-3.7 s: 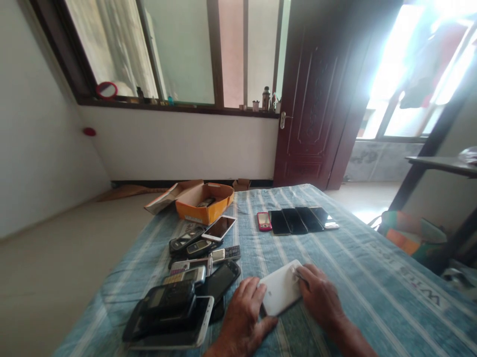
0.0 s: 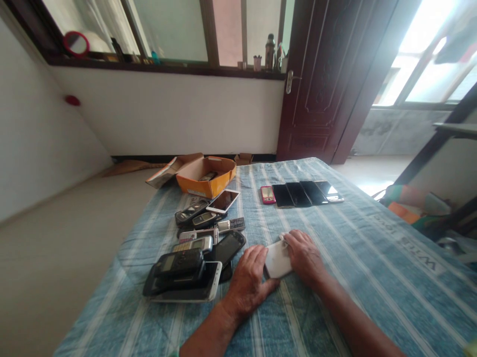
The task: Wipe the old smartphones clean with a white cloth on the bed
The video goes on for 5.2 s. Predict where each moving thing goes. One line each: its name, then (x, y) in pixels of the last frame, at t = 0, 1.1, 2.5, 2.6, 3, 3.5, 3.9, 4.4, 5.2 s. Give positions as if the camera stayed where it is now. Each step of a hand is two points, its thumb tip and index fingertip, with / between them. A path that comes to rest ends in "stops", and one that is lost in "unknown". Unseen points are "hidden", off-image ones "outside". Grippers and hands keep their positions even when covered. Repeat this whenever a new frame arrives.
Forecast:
small white cloth: (285, 241) hidden (268, 256) (268, 253) (268, 253) (267, 252) (280, 239) (291, 234) (293, 234)
left hand: (274, 277)/(272, 250) (270, 276)/(265, 242) (269, 272)/(266, 251) (272, 272)/(265, 248) (271, 272)/(265, 245) (275, 274)/(266, 246) (270, 275)/(267, 247) stops
right hand: (290, 245)/(281, 242) (261, 258)/(257, 260) (272, 251)/(266, 255) (273, 250)/(267, 254) (262, 256)/(260, 258) (270, 251)/(269, 255) (286, 241)/(282, 244) (296, 235)/(296, 238) (296, 233)/(298, 237)

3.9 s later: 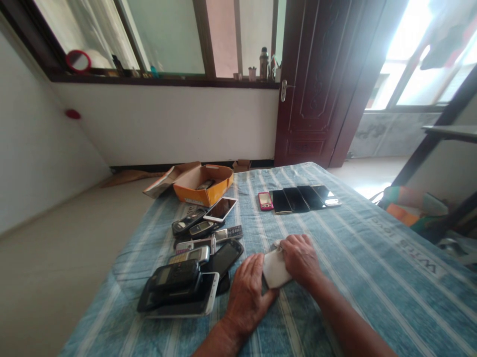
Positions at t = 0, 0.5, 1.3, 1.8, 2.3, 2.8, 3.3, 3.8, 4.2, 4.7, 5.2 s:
small white cloth: (279, 247) (290, 241) (292, 241) (308, 255) (300, 252) (267, 271) (260, 269) (259, 269) (258, 271) (264, 275) (288, 259)
left hand: (270, 284)/(266, 255) (271, 287)/(266, 257) (272, 290)/(267, 258) (274, 291)/(269, 257) (275, 291)/(269, 256) (266, 295)/(265, 251) (260, 288)/(260, 247) (256, 282)/(257, 247) (249, 278)/(251, 242) (252, 277)/(254, 244) (266, 280)/(262, 251)
right hand: (285, 248)/(281, 252) (295, 242)/(296, 245) (295, 239)/(297, 243) (311, 259)/(313, 263) (301, 261)/(295, 252) (276, 286)/(264, 270) (265, 275)/(256, 258) (266, 278)/(256, 261) (264, 273)/(255, 259) (273, 285)/(260, 270) (295, 269)/(286, 254)

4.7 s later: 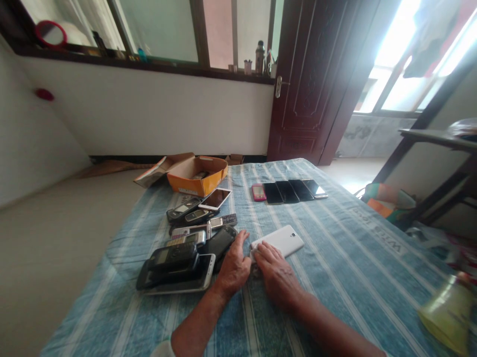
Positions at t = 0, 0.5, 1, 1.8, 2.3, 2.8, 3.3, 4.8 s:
small white cloth: (256, 258) (278, 244) (285, 232) (285, 233) (257, 242) (270, 234) (282, 227) (300, 234)
left hand: (244, 260)/(247, 231) (258, 262)/(255, 237) (260, 267)/(258, 240) (258, 271)/(257, 242) (259, 269)/(257, 237) (259, 268)/(255, 239) (256, 271)/(257, 241) (260, 269)/(259, 242)
right hand: (263, 266)/(252, 254) (284, 253)/(276, 240) (287, 236)/(282, 228) (288, 238)/(282, 230) (261, 244)/(256, 245) (255, 242)/(256, 246) (286, 228)/(283, 233) (300, 233)/(295, 228)

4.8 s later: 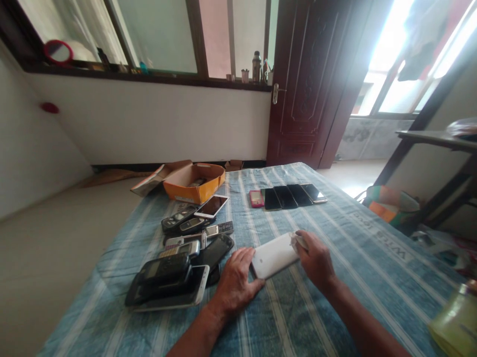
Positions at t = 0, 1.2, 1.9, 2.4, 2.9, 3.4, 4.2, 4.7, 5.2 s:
small white cloth: (299, 242) (295, 259) (302, 253) (293, 249) (283, 253) (271, 252) (280, 244) (257, 264) (255, 278)
left hand: (257, 280)/(256, 251) (259, 282)/(261, 254) (256, 283)/(259, 254) (255, 285)/(259, 255) (254, 286)/(257, 255) (257, 282)/(259, 255) (260, 281)/(258, 250) (262, 284)/(258, 250) (260, 292)/(259, 255)
right hand: (299, 241)/(294, 236) (297, 259)/(288, 251) (309, 255)/(298, 244) (306, 251)/(293, 247) (291, 262)/(279, 257) (281, 261)/(266, 253) (284, 249)/(276, 243) (266, 274)/(259, 274) (262, 290)/(258, 291)

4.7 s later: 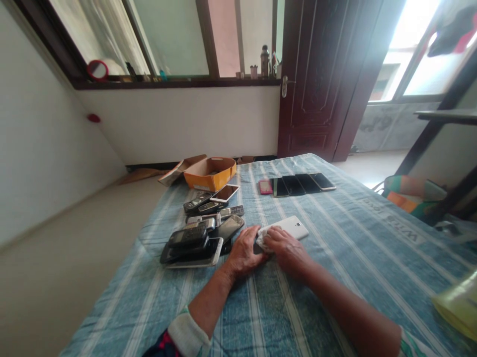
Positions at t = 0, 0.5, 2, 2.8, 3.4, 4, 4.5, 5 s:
small white cloth: (262, 239) (260, 249) (290, 228) (286, 230) (264, 228) (270, 225) (275, 222) (283, 220)
right hand: (270, 247)/(264, 247) (266, 258)/(263, 260) (293, 236)/(287, 230) (290, 237)/(282, 229) (273, 230)/(269, 230) (261, 226)/(260, 229) (281, 219)/(279, 222) (263, 228)/(261, 229)

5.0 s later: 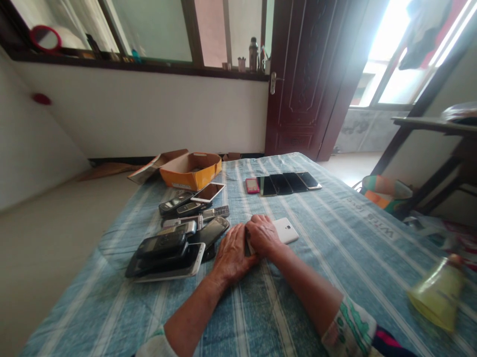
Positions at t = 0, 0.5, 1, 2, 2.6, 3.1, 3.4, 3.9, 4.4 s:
small white cloth: (270, 222) (278, 219) (266, 223) (284, 217) (286, 224) (295, 234) (292, 231) (260, 241) (276, 232)
right hand: (250, 231)/(248, 232) (284, 217)/(281, 220) (273, 222)/(270, 225) (289, 217)/(286, 219) (291, 222)/(289, 226) (300, 236)/(296, 241) (298, 230)/(293, 234) (267, 247)/(258, 241) (282, 238)/(276, 230)

